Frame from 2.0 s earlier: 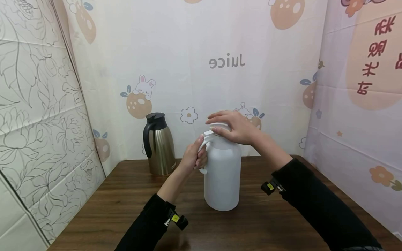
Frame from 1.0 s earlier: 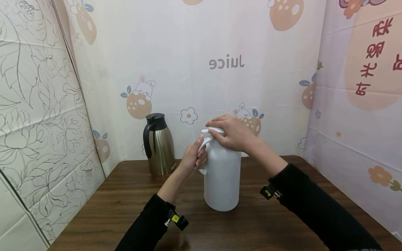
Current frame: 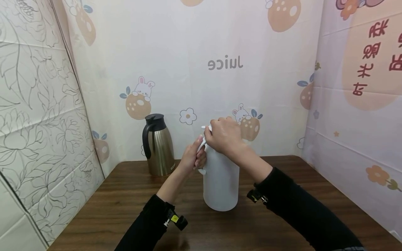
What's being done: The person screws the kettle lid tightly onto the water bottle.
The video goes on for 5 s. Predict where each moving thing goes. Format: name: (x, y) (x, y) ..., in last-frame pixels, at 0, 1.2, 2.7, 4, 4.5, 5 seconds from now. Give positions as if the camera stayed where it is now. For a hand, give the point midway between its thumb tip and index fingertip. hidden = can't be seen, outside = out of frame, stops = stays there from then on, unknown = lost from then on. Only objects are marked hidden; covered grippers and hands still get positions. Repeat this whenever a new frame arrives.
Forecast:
right hand: (218, 131) (210, 127) (218, 131) (218, 131) (218, 131) (213, 126)

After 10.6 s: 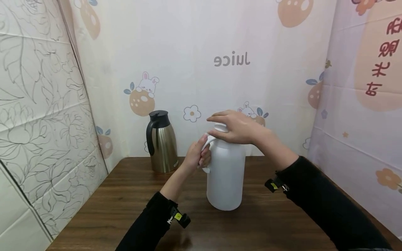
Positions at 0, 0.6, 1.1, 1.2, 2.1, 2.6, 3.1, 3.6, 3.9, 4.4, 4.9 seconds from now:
right hand: (215, 126) (219, 129) (220, 127) (220, 127) (223, 127) (219, 124) (223, 123) (222, 128) stops

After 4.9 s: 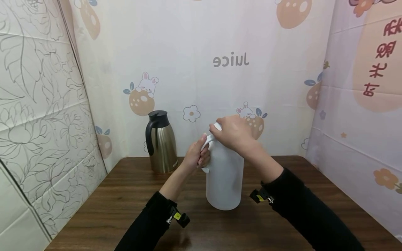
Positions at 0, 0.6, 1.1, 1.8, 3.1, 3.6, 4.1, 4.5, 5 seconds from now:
right hand: (221, 127) (219, 119) (220, 127) (218, 123) (220, 127) (220, 125) (221, 124) (219, 126) (222, 129)

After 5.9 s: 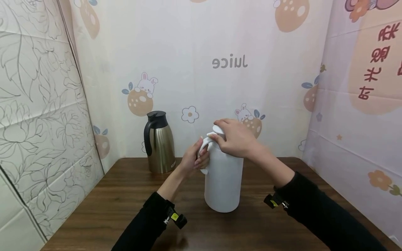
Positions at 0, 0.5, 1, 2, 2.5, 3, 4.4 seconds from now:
white thermos jug: (223, 174) (223, 174) (222, 174) (223, 174) (224, 173) (223, 173) (211, 172)
white thermos lid: (222, 130) (222, 130) (222, 129) (224, 129) (225, 129) (223, 129) (211, 128)
left hand: (207, 147) (207, 147) (207, 147) (208, 147) (210, 151) (210, 151) (225, 165)
right hand: (217, 130) (218, 129) (218, 130) (225, 134) (227, 136) (229, 138) (225, 134)

